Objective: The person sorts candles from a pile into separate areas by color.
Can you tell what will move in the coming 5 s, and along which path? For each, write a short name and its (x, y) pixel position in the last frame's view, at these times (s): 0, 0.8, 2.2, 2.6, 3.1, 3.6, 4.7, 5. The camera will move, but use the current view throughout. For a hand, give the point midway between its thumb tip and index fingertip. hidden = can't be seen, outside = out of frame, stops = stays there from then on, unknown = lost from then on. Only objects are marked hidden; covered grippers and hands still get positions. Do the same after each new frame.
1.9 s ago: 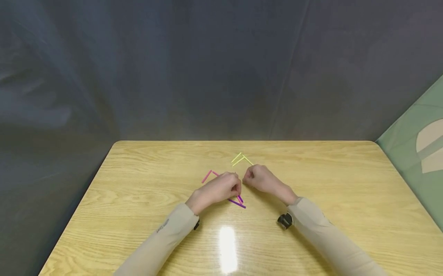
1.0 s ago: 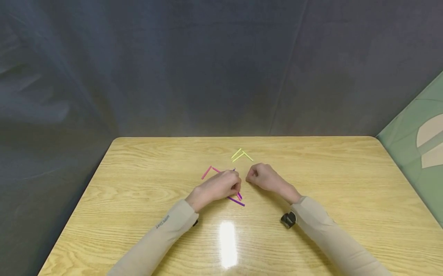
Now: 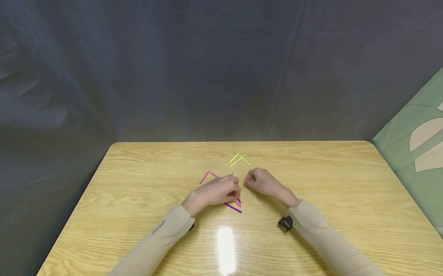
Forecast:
pink candle: (236, 202) (230, 196) (209, 181) (207, 179) (202, 174) (197, 173) stops
left hand: (241, 200) (235, 196) (214, 179) (211, 178) (205, 173) (201, 173) stops
right hand: (251, 184) (246, 183) (241, 181) (239, 179) (238, 177) (232, 177) stops

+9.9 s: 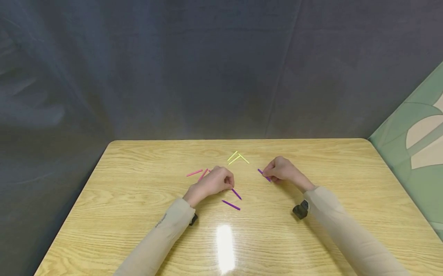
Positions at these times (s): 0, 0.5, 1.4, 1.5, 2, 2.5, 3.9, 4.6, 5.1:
purple candle: (236, 193) (236, 193) (243, 190) (243, 191) (248, 191) (251, 190) (250, 190) (261, 175) (265, 173)
left hand: (238, 188) (238, 187) (242, 187) (242, 188) (246, 188) (249, 188) (242, 187) (234, 192) (233, 196)
right hand: (269, 175) (270, 174) (273, 173) (273, 173) (271, 174) (261, 182) (257, 189) (266, 175) (271, 172)

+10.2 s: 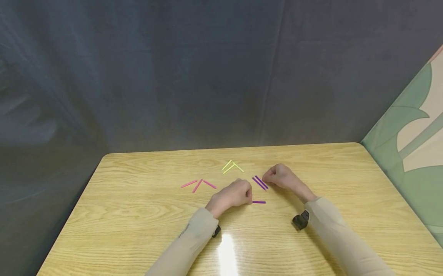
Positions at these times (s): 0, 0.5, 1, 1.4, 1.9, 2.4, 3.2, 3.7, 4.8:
purple candle: (258, 202) (257, 201) (257, 202) (255, 202) (254, 201) (254, 201) (261, 185) (264, 181) (265, 181)
left hand: (254, 202) (254, 202) (254, 202) (251, 202) (243, 203) (237, 204) stops
right hand: (269, 180) (267, 185) (265, 196) (263, 200) (260, 201) (261, 200) (266, 185) (270, 181) (270, 181)

